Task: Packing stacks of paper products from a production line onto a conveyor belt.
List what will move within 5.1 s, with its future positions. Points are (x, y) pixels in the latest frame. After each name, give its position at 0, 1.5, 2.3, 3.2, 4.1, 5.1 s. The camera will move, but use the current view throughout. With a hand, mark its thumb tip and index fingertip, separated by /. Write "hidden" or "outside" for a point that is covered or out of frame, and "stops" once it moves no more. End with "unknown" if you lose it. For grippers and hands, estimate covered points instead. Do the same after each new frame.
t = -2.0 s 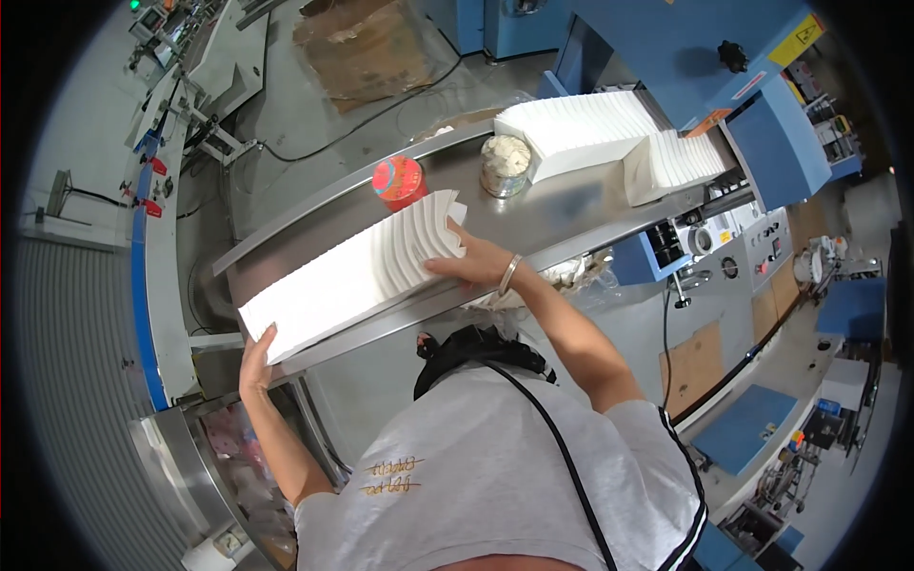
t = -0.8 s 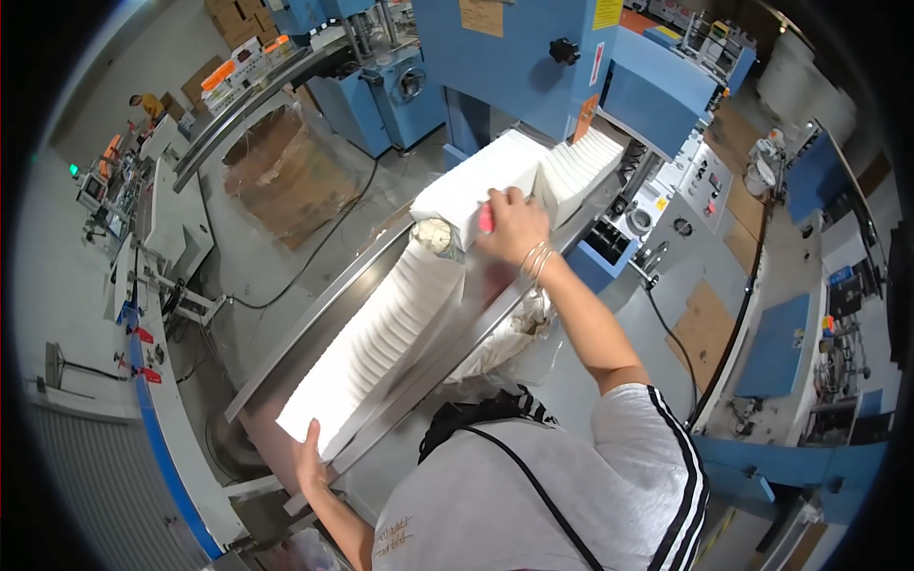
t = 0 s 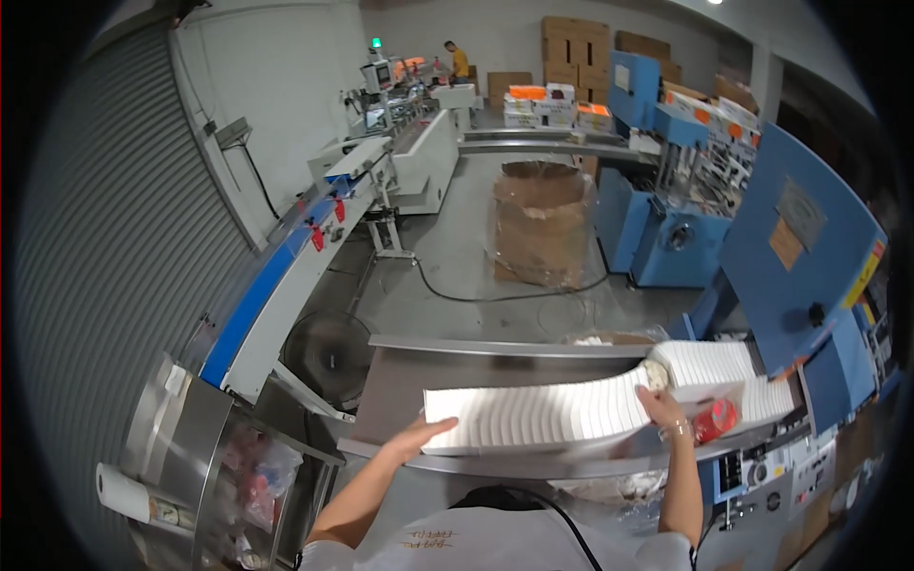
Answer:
long stack of white paper napkins: (540, 414) (228, 409) (173, 471) (171, 451) (162, 449) (168, 427)
left hand: (458, 420)/(441, 411) (255, 421)/(249, 397) (190, 507)/(202, 535) (213, 399)/(232, 398) (208, 391)/(220, 403) (212, 412)/(195, 402)
right hand: (639, 390)/(644, 406) (372, 369)/(388, 334) (177, 429)/(183, 430) (172, 492)/(169, 497) (170, 403)/(160, 405) (220, 408)/(211, 407)

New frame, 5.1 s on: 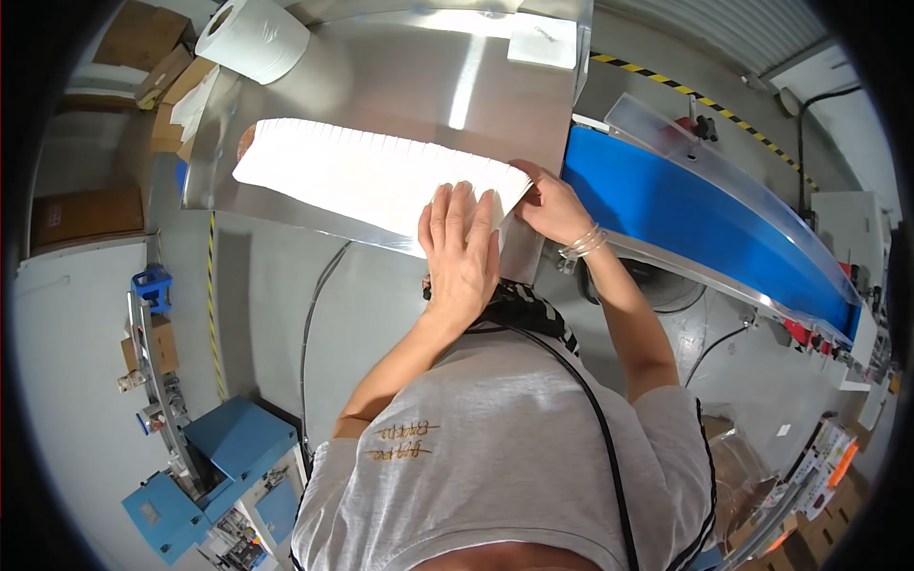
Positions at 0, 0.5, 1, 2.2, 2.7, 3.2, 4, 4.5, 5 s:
long stack of white paper napkins: (378, 178) (358, 174) stops
small white napkin bundle: hidden (533, 189) (637, 181) (844, 312) (844, 312) (844, 312) hidden hidden hidden
small white napkin bundle: hidden hidden hidden (518, 204) (709, 215) (709, 215) (709, 215) (709, 215) hidden
small white napkin bundle: hidden hidden hidden hidden (491, 201) (623, 184) (839, 321) stops
small white napkin bundle: hidden hidden hidden hidden hidden hidden (539, 199) (810, 305) (810, 305)
small white napkin bundle: hidden hidden hidden hidden hidden hidden hidden (461, 209) (630, 184)
left hand: (487, 237)/(489, 193) (486, 233)/(501, 203) (470, 221)/(478, 189) (459, 216)/(455, 188) (454, 223)/(466, 201) (446, 214)/(450, 188) (436, 214)/(437, 188) (437, 217)/(446, 198) (420, 208)/(428, 183)
right hand: (513, 201)/(513, 164) (526, 208)/(524, 170) (641, 178)/(655, 173) (539, 195)/(539, 176) (622, 188)/(637, 157) (640, 180)/(655, 176) (577, 171)/(582, 169) (544, 192)/(546, 151) (644, 175)/(660, 174)

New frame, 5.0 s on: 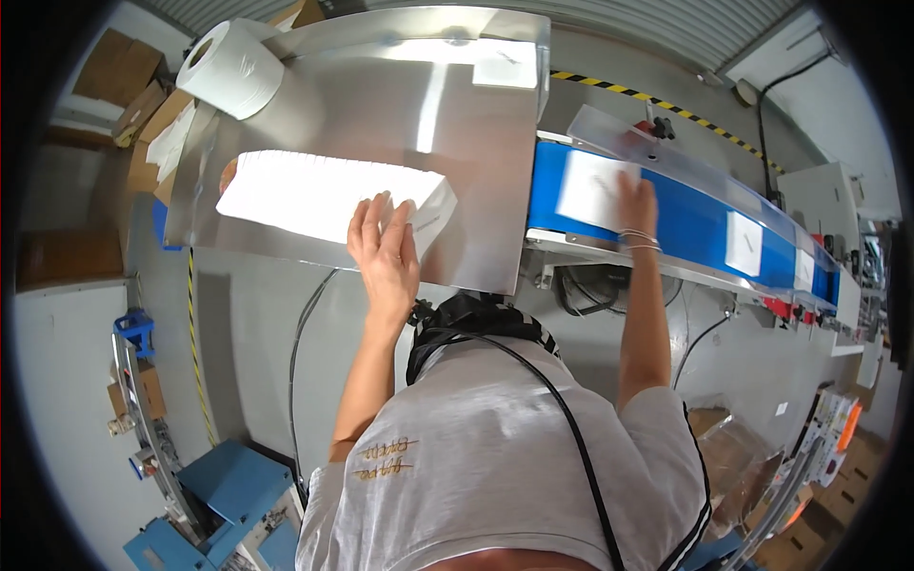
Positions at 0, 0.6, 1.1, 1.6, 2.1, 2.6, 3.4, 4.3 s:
small white napkin bundle: (596, 190) (689, 216) (689, 216) (689, 216) (689, 216) (689, 216) hidden hidden
small white napkin bundle: hidden (456, 211) (619, 197) (703, 223) (703, 223) (703, 223) hidden hidden
small white napkin bundle: hidden hidden hidden (454, 215) (649, 206) stops
small white napkin bundle: hidden hidden hidden hidden (391, 203) (539, 181) (695, 212) (695, 212)
small white napkin bundle: hidden hidden hidden hidden hidden hidden (445, 199) (785, 247)
left hand: (401, 233)/(406, 209) (404, 234)/(396, 205) (390, 237)/(395, 213) (392, 232)/(377, 213) (384, 239)/(389, 217) (366, 229)/(363, 205) (365, 222)/(362, 201) (352, 224)/(346, 198)
right hand: (609, 181)/(623, 179) (479, 204)/(478, 186) (603, 176)/(633, 155) (484, 199)/(484, 184) (550, 190)/(561, 156) (559, 171)/(574, 176) (508, 180)/(510, 178) (479, 184)/(483, 177)

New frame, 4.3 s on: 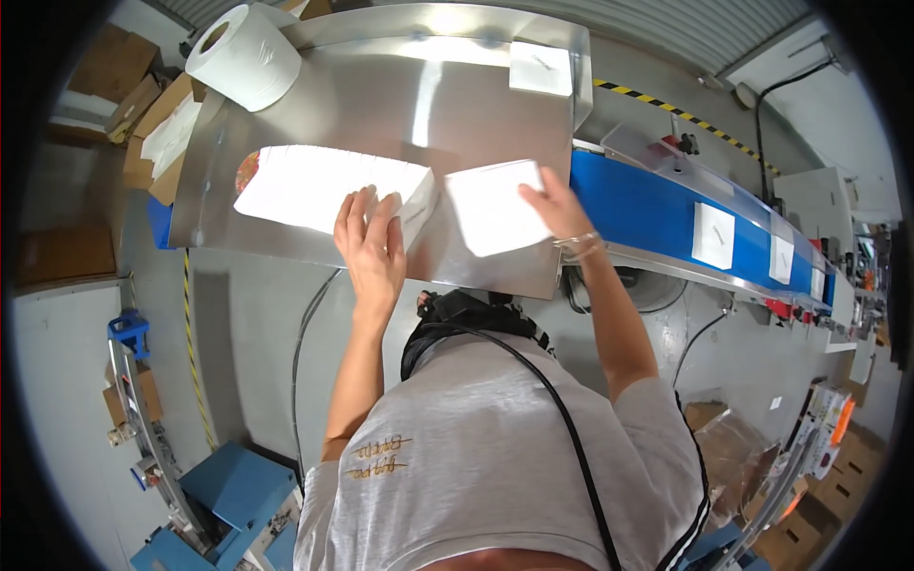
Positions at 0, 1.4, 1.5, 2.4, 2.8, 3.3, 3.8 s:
small white napkin bundle: (497, 207) (769, 258) (769, 258) (769, 258) hidden hidden hidden
small white napkin bundle: hidden (362, 191) (386, 186) (782, 265) stops
small white napkin bundle: hidden hidden hidden (406, 195) (592, 191) (693, 224) (693, 224)
small white napkin bundle: hidden hidden hidden hidden hidden (385, 192) (629, 198)
left hand: (397, 223)/(394, 196) (394, 221)/(399, 203) (396, 219)/(400, 199) (385, 214)/(382, 190) (363, 214)/(365, 192) (373, 209)/(367, 186) (357, 208)/(362, 188)
right hand: (523, 189)/(524, 182) (465, 198)/(463, 158) (441, 201)/(435, 166) (430, 199)/(424, 167) (612, 181)/(627, 182) (423, 198)/(416, 168) (620, 181)/(651, 176)

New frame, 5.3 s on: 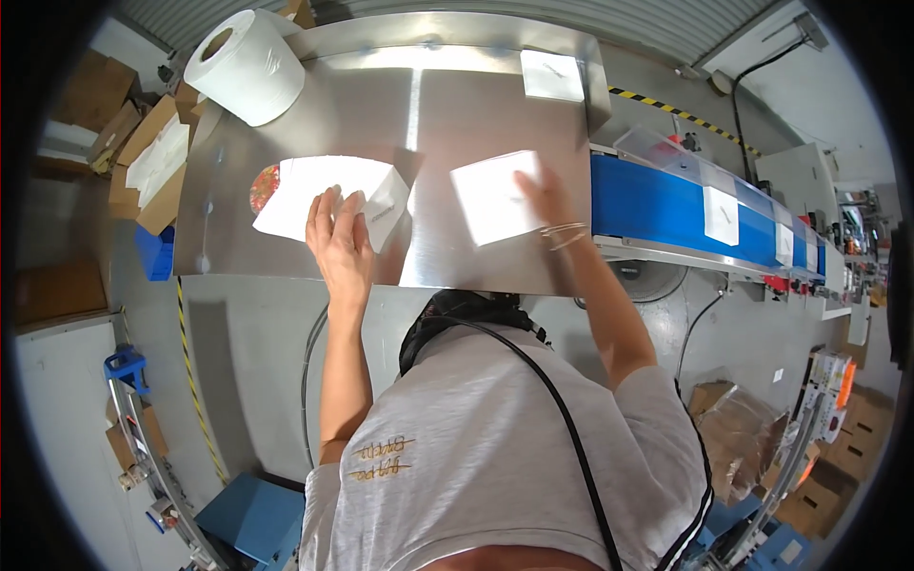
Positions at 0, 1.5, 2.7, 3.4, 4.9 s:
small white napkin bundle: (500, 197) (762, 230) (762, 230) hidden hidden
small white napkin bundle: hidden (376, 198) (679, 195) stops
small white napkin bundle: hidden hidden (352, 190) (621, 185) (776, 240)
small white napkin bundle: hidden hidden hidden (365, 193) (709, 211)
left hand: (357, 220)/(357, 196) (360, 227)/(364, 206) (351, 210)/(344, 186) (337, 216)/(339, 196) (329, 207)/(315, 192)
right hand: (517, 177)/(522, 170) (451, 198)/(441, 158) (398, 197)/(390, 169) (605, 157)/(641, 146) (391, 190)/(388, 169)

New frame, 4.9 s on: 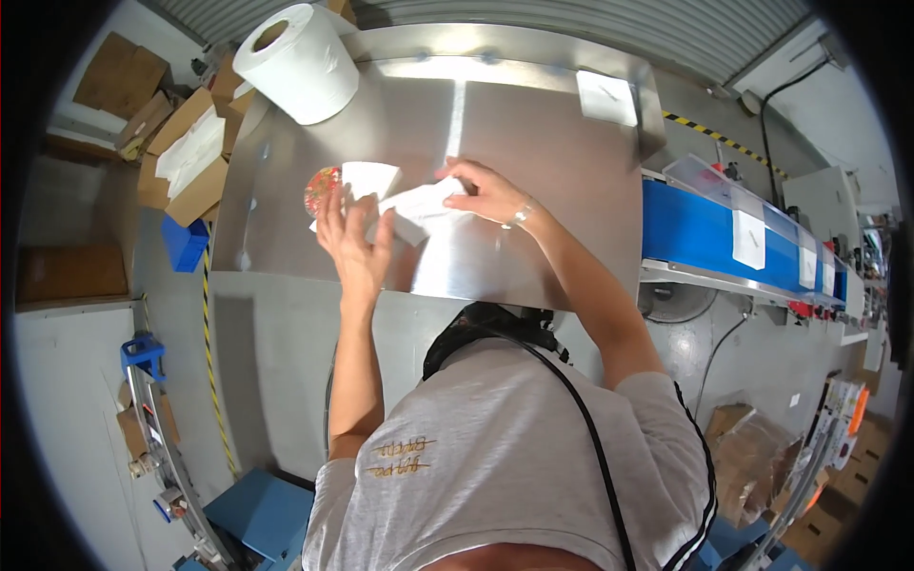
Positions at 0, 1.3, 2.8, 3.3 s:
long stack of white paper napkins: (364, 188) (380, 196) (580, 215) (688, 248)
small white napkin bundle: (426, 203) (750, 237) stops
small white napkin bundle: hidden (528, 191) (802, 258) (802, 258)
small white napkin bundle: hidden hidden (598, 221) (744, 240)
left hand: (384, 216)/(370, 200) (357, 209)/(345, 190) (510, 232)/(503, 207) (597, 243)/(614, 229)
right hand: (446, 203)/(442, 181) (523, 174)/(527, 173) (617, 205)/(615, 205) (735, 216)/(751, 215)

